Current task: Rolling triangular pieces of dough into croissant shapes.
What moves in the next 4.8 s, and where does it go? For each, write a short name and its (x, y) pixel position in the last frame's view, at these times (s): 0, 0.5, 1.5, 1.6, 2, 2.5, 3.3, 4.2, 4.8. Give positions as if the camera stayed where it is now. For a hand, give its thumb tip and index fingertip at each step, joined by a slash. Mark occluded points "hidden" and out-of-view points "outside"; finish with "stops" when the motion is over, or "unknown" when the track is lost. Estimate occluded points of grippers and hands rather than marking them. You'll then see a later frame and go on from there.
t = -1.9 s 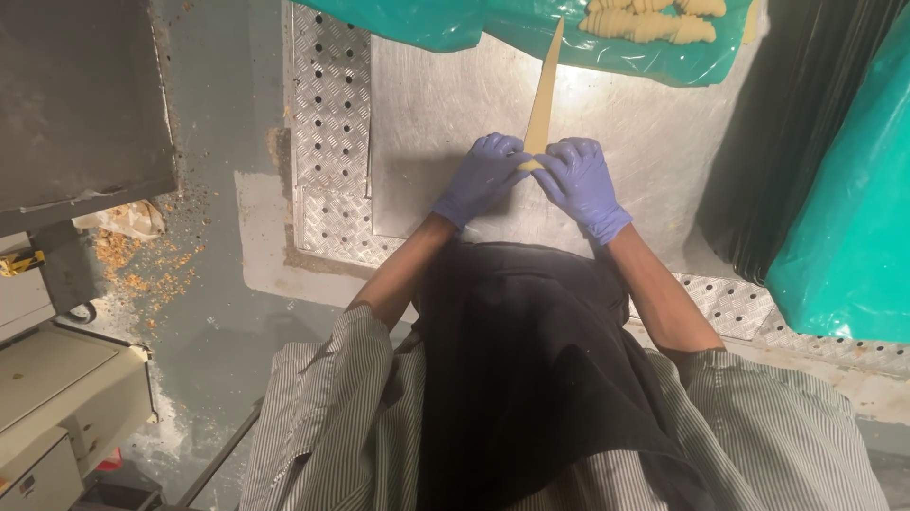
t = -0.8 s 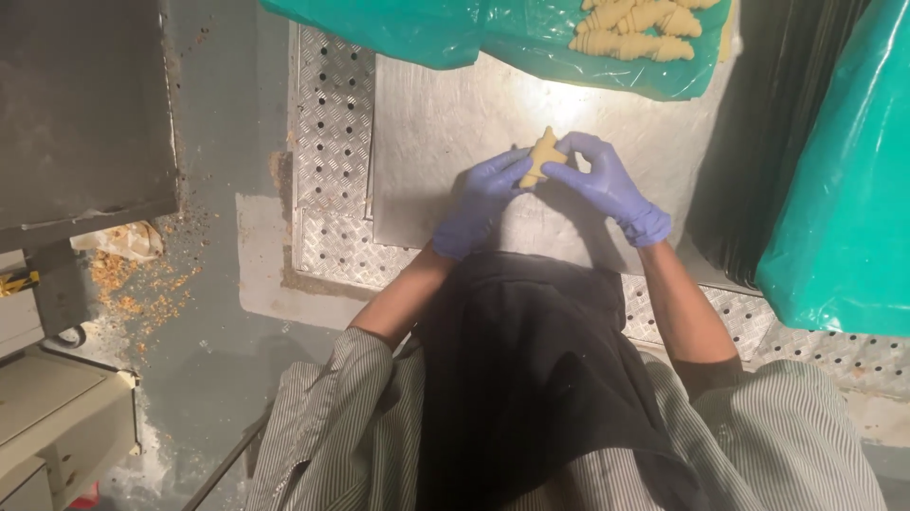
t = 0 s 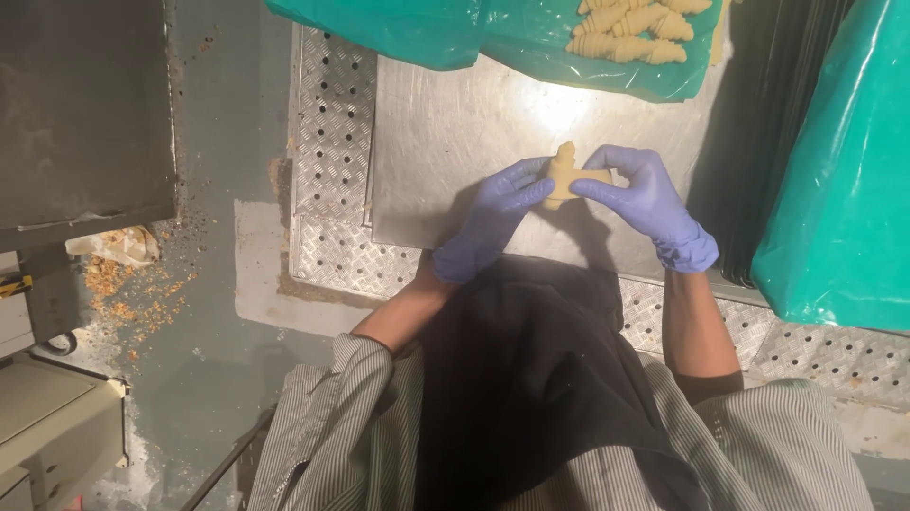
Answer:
right hand: (574, 188)/(583, 186) (581, 190)/(589, 186) (577, 191)/(584, 187) (577, 190)/(585, 186) (583, 189)/(590, 182) (584, 189)/(591, 183) (590, 186)/(596, 177) (595, 180)/(604, 174) (590, 179)/(596, 177)

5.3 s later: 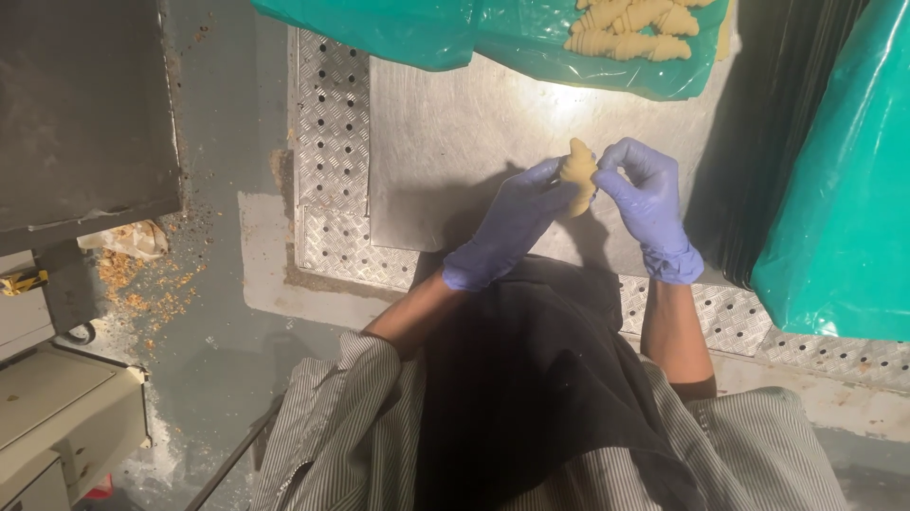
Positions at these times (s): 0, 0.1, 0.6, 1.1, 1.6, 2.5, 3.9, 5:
triangular croissant dough piece: (579, 176) (582, 177) (606, 159) (609, 107) outside outside hidden hidden
triangular croissant dough piece: hidden hidden hidden outside outside outside (541, 208) (525, 216)
left hand: (573, 185)/(590, 167) (575, 186)/(591, 167) (587, 167)/(606, 148) (593, 120)/(604, 100) outside (532, 39)/(537, 29) (547, 239)/(562, 226) (540, 307)/(528, 259)
right hand: (594, 174)/(601, 175) (599, 171)/(603, 174) (628, 135)/(626, 143) (640, 100)/(681, 69) (626, 134)/(654, 101) (766, 216)/(804, 202) (581, 273)/(574, 270) (507, 205)/(494, 208)

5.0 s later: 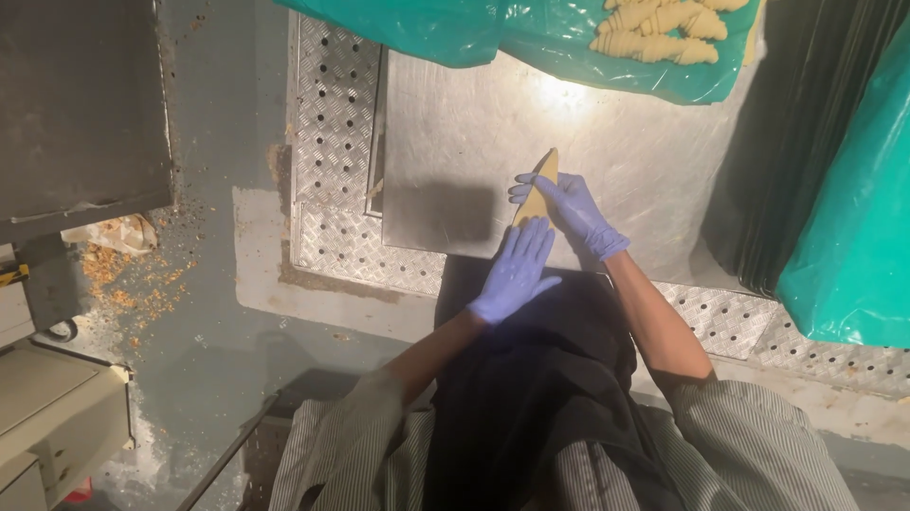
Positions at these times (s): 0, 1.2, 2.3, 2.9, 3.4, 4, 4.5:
triangular croissant dough piece: (536, 199) (555, 156) (538, 163) (534, 160) stops
left hand: (559, 279)/(550, 232) (569, 265)/(559, 211) (508, 229)/(514, 211) (509, 214)/(514, 211) (515, 210)/(520, 181) (519, 226)/(510, 219) (520, 217)/(520, 202)
right hand: (535, 177)/(519, 182) (571, 11)/(550, 25) (553, 235)/(552, 216) (544, 218)/(542, 211) (539, 212)/(542, 195) (530, 225)/(539, 211) (528, 220)/(538, 200)

